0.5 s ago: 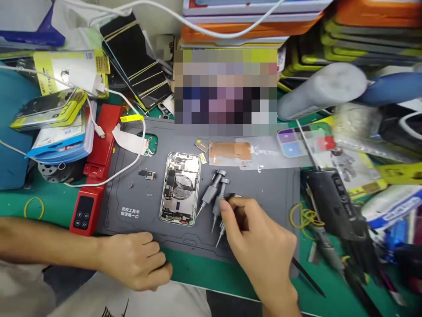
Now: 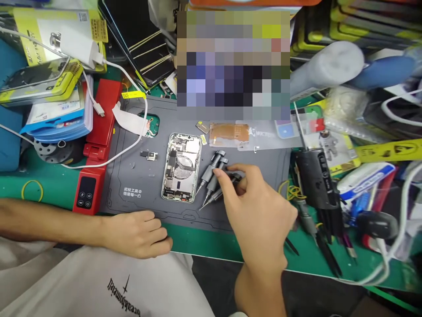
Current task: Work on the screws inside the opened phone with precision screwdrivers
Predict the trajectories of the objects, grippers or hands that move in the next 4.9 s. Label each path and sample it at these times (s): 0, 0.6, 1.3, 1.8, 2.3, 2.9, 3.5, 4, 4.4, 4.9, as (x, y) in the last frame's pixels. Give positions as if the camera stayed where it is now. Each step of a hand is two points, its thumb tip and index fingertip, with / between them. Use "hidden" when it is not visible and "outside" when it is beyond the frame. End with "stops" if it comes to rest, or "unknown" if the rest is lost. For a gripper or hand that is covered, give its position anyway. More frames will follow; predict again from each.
grey precision screwdriver: (221, 191) (228, 193) (234, 192) (274, 203) (245, 224) (195, 197) (182, 200) (183, 200) (182, 199) (186, 200)
left hand: (164, 242)/(166, 238) (166, 240)/(174, 231) (161, 198)/(169, 184) (160, 210)/(167, 195) (160, 204)/(144, 211) (160, 206)/(145, 212) (160, 205)/(146, 210) (161, 205)/(146, 211) (162, 208)/(145, 213) (163, 204)/(147, 210)
right hand: (216, 172)/(231, 174) (233, 180)/(229, 172) (236, 184)/(248, 164) (275, 207)/(307, 191) (205, 207)/(237, 190) (180, 195)/(201, 186) (176, 198)/(171, 193) (177, 202)/(186, 194) (181, 205)/(183, 192) (185, 209)/(191, 198)

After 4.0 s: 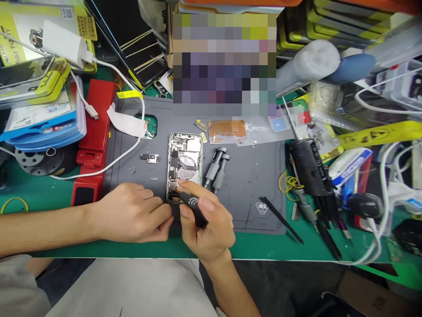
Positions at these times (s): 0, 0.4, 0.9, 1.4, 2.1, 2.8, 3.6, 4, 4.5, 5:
grey precision screwdriver: (193, 203) (193, 203) (197, 204) (206, 200) (225, 210) (255, 217) (254, 213) (253, 212) (251, 212) (242, 218)
left hand: (169, 212)/(152, 221) (170, 215)/(152, 223) (171, 210)/(153, 219) (172, 195)/(171, 191) (173, 199)/(168, 197) (141, 193)/(134, 197) (134, 188)/(135, 194) (124, 185)/(134, 193) (130, 184)/(142, 189) (156, 184)/(151, 186)
right hand: (185, 207)/(203, 197) (192, 210)/(198, 195) (196, 214)/(210, 201) (187, 199)/(230, 193) (199, 207)/(261, 199) (227, 212)/(303, 202) (219, 210)/(296, 198) unknown

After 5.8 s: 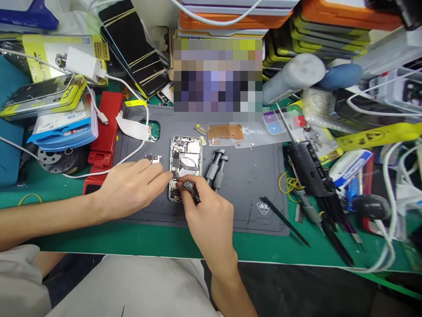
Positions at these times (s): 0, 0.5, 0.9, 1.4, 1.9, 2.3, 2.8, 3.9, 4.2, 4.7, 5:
grey precision screwdriver: (191, 189) (190, 188) (191, 190) (191, 188) (189, 190) (189, 187) (189, 187) (255, 197) (282, 201) (276, 200) (299, 209)
left hand: (164, 179)/(165, 176) (166, 183)/(165, 180) (167, 183)/(166, 181) (169, 184)/(166, 181) (169, 184)/(166, 181) (170, 184)/(167, 182) (170, 184)/(167, 182) (168, 184)/(174, 187) (166, 178)/(169, 176) (149, 188)/(148, 188) (151, 190)/(150, 190)

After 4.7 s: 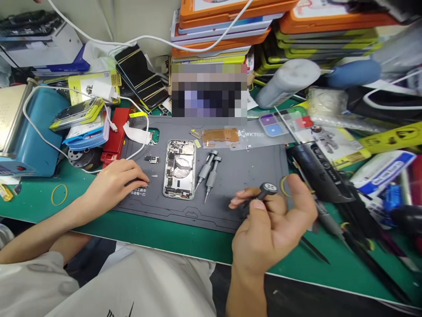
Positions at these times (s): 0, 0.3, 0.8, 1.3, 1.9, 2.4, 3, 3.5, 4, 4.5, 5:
grey precision screwdriver: (258, 195) (271, 200) (251, 198) (233, 199) (195, 188) (189, 191) (179, 191) (183, 192) (182, 192) (186, 192) (190, 191)
left hand: (146, 182)/(147, 183) (147, 183)/(147, 184) (152, 167)/(152, 165) (159, 161)/(162, 161) (161, 166)/(161, 167) (161, 166)/(161, 167) (166, 179)/(166, 179) (167, 182)/(168, 181) stops
right hand: (252, 200)/(287, 176) (257, 199)/(319, 183) (232, 197)/(257, 185) (214, 197)/(261, 186) (185, 190)/(203, 178) (185, 194)/(192, 184) (177, 194)/(172, 182) (181, 195)/(183, 180) (183, 200)/(183, 186) (187, 201)/(191, 185) (187, 199)/(194, 183)

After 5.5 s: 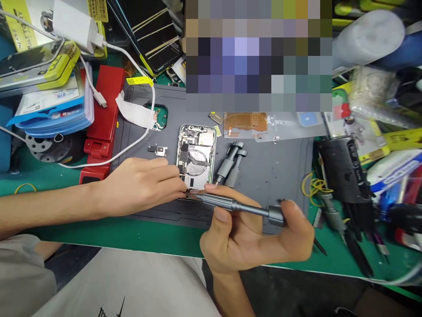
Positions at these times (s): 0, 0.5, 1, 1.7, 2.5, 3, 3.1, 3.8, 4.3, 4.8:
grey precision screwdriver: (239, 207) (211, 198) (191, 198) (194, 199) (199, 200) (203, 199) (206, 200) (296, 222) (257, 174) (235, 173)
left hand: (184, 193)/(178, 189) (177, 176)/(174, 181) (175, 177)/(170, 182) (175, 176)/(172, 181) (181, 181)/(176, 181) (178, 182)/(176, 181) (177, 181)/(176, 182) (183, 186)/(177, 183) (181, 184)/(164, 189) (182, 185)/(160, 190)
right hand: (214, 204)/(281, 198) (194, 198)/(240, 201) (184, 202)/(199, 190) (186, 198)/(200, 188) (194, 203)/(224, 205) (197, 203)/(231, 204) (192, 203)/(234, 203) (248, 209)/(413, 237) (248, 175)/(247, 168) (238, 170)/(240, 166)

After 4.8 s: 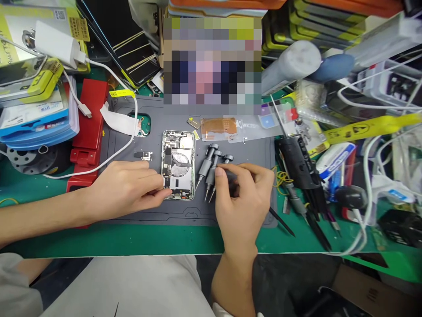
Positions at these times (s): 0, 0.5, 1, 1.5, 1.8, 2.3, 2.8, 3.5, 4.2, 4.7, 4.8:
grey precision screwdriver: (212, 173) (207, 168) (232, 170) (242, 176) (235, 181) (197, 202) (180, 210) (205, 203) (228, 192) (177, 193) (178, 193)
left hand: (167, 188)/(148, 194) (166, 185)/(147, 193) (166, 185)/(152, 189) (167, 181)/(160, 178) (167, 184)/(163, 182) (163, 177)/(152, 186) (162, 178)/(152, 186) (167, 188)/(165, 188) (165, 182)/(164, 182) (163, 179)/(155, 180) (164, 179)/(155, 180)
right hand: (215, 170)/(218, 166) (208, 167)/(210, 166) (226, 173)/(229, 172) (239, 174)/(276, 157) (216, 185)/(246, 169) (182, 204)/(226, 192) (172, 208)/(181, 212) (191, 203)/(236, 189) (213, 196)/(222, 172) (176, 192)/(170, 190) (176, 191)/(170, 188)

